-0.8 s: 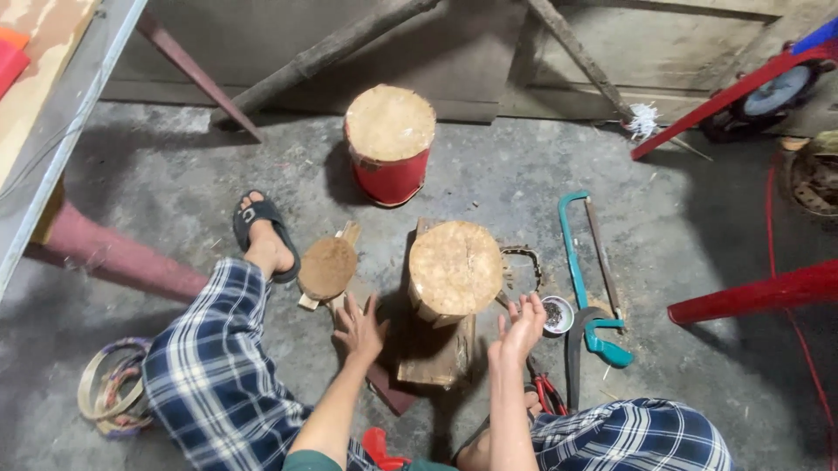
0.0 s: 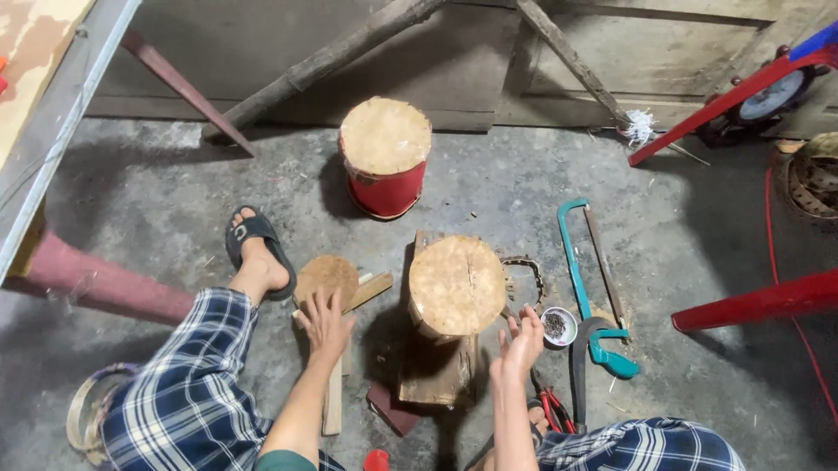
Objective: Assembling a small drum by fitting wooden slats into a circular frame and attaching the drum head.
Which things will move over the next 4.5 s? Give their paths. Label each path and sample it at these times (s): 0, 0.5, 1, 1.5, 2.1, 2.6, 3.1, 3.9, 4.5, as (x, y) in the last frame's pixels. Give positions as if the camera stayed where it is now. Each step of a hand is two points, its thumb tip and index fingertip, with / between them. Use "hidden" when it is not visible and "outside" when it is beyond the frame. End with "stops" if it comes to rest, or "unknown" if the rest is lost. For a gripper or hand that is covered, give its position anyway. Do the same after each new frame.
round brown wooden disc: (326, 283) (327, 261) (324, 251) stops
wooden slats: (360, 293) (359, 295) (353, 290) (329, 315) (347, 346) stops
left hand: (353, 320)/(337, 289) (341, 290)/(307, 270) (353, 307)/(338, 285) (334, 328)/(313, 315) (385, 289)/(374, 272) (431, 252)/(439, 241) (429, 255)/(440, 241) (422, 257)/(433, 242) (438, 258)/(436, 230)
right hand: (527, 319)/(527, 306) (527, 323)/(527, 309) (521, 324)/(522, 310) (521, 325)/(526, 311) (535, 319)/(530, 306) (495, 310)/(484, 303) (493, 312)/(503, 285) (493, 308)/(518, 287) (510, 302)/(526, 282)

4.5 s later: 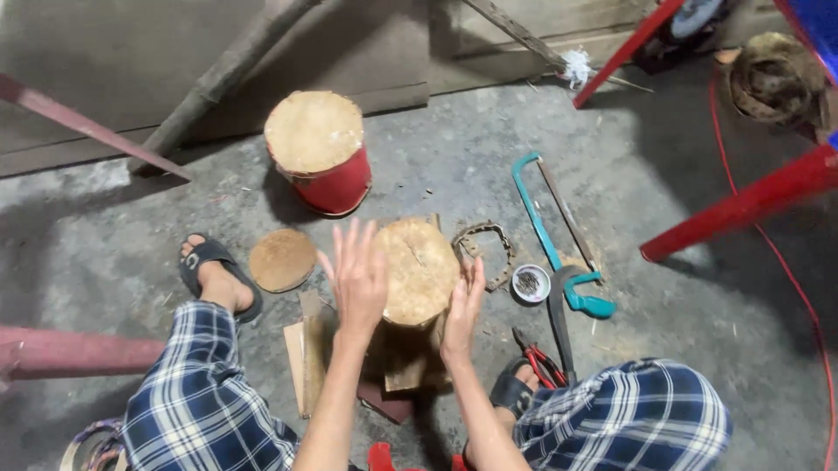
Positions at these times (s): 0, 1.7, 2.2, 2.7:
left hand: (381, 250)/(375, 222) (438, 279)/(432, 246) stops

